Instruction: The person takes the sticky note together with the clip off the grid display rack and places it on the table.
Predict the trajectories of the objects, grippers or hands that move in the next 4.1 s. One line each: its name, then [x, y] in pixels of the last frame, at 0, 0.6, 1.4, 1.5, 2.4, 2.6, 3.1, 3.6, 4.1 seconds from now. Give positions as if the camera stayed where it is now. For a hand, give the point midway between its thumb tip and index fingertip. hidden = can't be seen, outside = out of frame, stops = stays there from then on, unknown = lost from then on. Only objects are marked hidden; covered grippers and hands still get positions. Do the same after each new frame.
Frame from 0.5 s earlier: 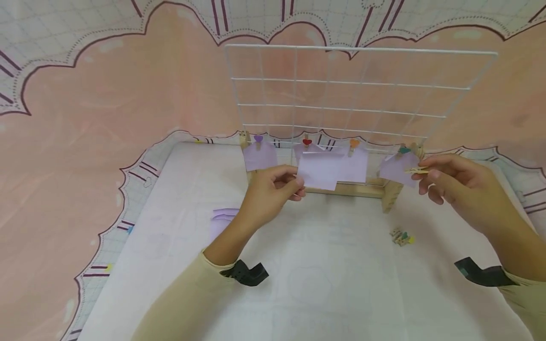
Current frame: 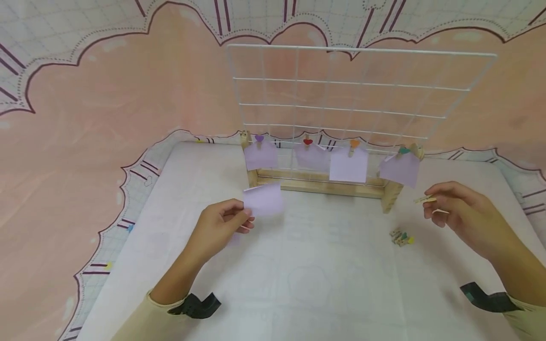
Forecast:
purple sticky note: [263, 201] [231, 231] [223, 236] stops
wooden clip with yellow decoration: [426, 200] [428, 218] [418, 250] [418, 250] [412, 246] stops
left hand: [247, 214] [212, 242] [203, 246] [203, 246] [203, 245] [201, 243] [215, 209] [237, 169] [243, 161]
right hand: [426, 198] [427, 220] [418, 247] [417, 247] [411, 244] [412, 240] [381, 213] [309, 184] [263, 157]

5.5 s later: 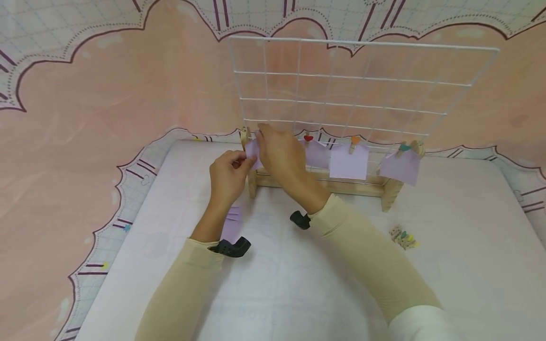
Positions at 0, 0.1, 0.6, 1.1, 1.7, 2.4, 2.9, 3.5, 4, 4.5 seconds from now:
purple sticky note: [253, 152] [252, 153] [253, 152] [255, 157] [247, 173] [235, 203] [224, 235] [223, 242] stops
wooden clip with purple heart: hidden hidden hidden hidden [273, 151] [315, 176] [362, 195] [389, 221] [406, 236] [419, 251]
left hand: [248, 158] [246, 159] [247, 159] [245, 161] [234, 177] [220, 205] [208, 234] [206, 242] stops
right hand: [252, 130] [252, 132] [253, 133] [257, 131] [268, 144] [310, 173] [358, 190] [387, 216] [405, 231] [418, 243]

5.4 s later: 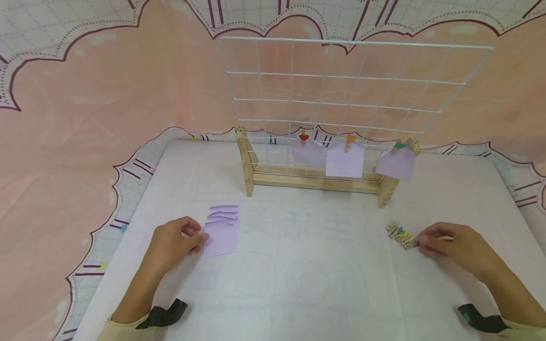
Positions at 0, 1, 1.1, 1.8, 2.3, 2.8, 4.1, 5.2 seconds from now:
purple sticky note: [308, 152] [308, 152] [308, 152] [308, 152] [300, 153] [300, 154] [283, 172] [226, 227]
wooden clip with red heart: [304, 138] [304, 138] [304, 138] [304, 138] [306, 134] hidden [303, 156] [336, 190]
left hand: [199, 234] [270, 167] [275, 163] [290, 157] [294, 157] [291, 158] [266, 177] [206, 227]
right hand: [413, 237] [322, 171] [314, 164] [292, 133] [294, 130] [296, 131] [299, 155] [332, 187]

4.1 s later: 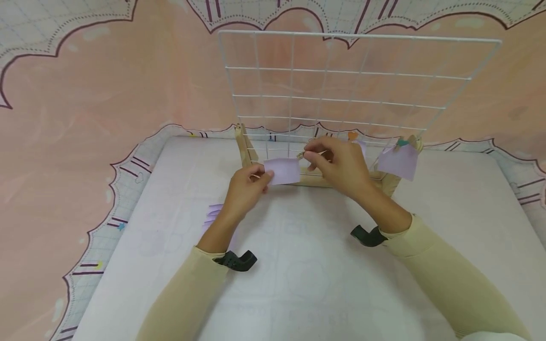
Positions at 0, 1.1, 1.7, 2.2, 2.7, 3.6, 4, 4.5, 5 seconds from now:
purple sticky note: [282, 171] [222, 229] [218, 245] [219, 244] [217, 251] stops
wooden clip with red heart: [303, 154] [337, 189] [362, 198] [394, 223] [417, 244] [417, 250] stops
left hand: [266, 175] [204, 226] [199, 244] [198, 244] [194, 245] [196, 239] [214, 220] [267, 186] [306, 167]
right hand: [299, 154] [333, 186] [362, 195] [393, 217] [416, 239] [417, 244] [401, 220] [364, 177] [342, 142]

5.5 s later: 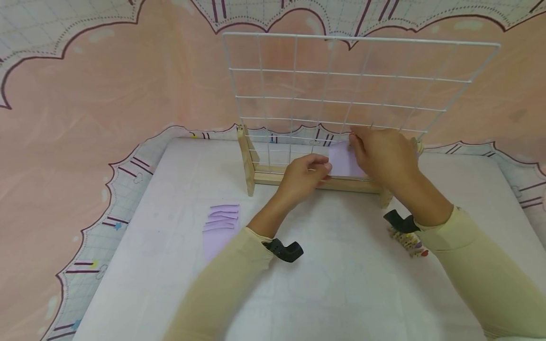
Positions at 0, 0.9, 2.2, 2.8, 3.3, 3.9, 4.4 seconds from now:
purple sticky note: [344, 161] [345, 161] [315, 179] [270, 204] [232, 236] [221, 251] [220, 249]
wooden clip with orange decoration: [351, 142] [351, 145] [366, 179] [372, 193] [378, 204] [386, 209] [383, 207]
left hand: [325, 164] [326, 169] [293, 184] [251, 208] [214, 238] [202, 255] [201, 254]
right hand: [345, 134] [346, 136] [363, 173] [370, 195] [376, 204] stops

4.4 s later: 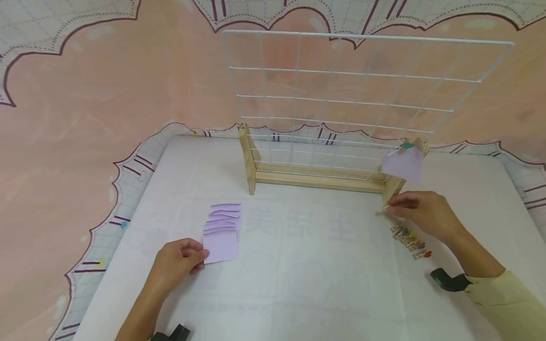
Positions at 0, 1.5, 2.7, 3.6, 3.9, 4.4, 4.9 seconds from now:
wooden clip with orange decoration: [386, 208] [394, 221] stops
left hand: [201, 253] [211, 237] [363, 167] [384, 158] [383, 154] [380, 159] [372, 161]
right hand: [382, 207] [395, 204] [400, 143] [403, 142] [401, 143] [403, 141] [406, 140]

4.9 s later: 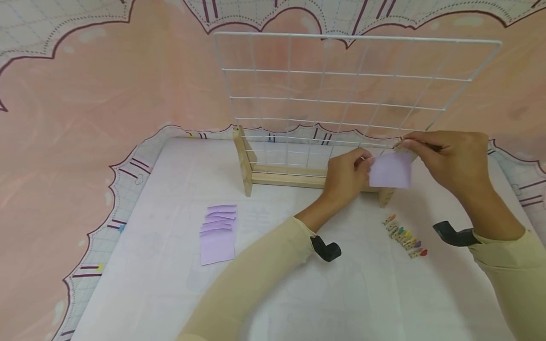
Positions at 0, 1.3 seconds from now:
purple sticky note: [391, 170] [293, 214]
wooden clip with teal decoration: [399, 145] [399, 189]
left hand: [366, 160] [273, 201]
right hand: [399, 139] [399, 188]

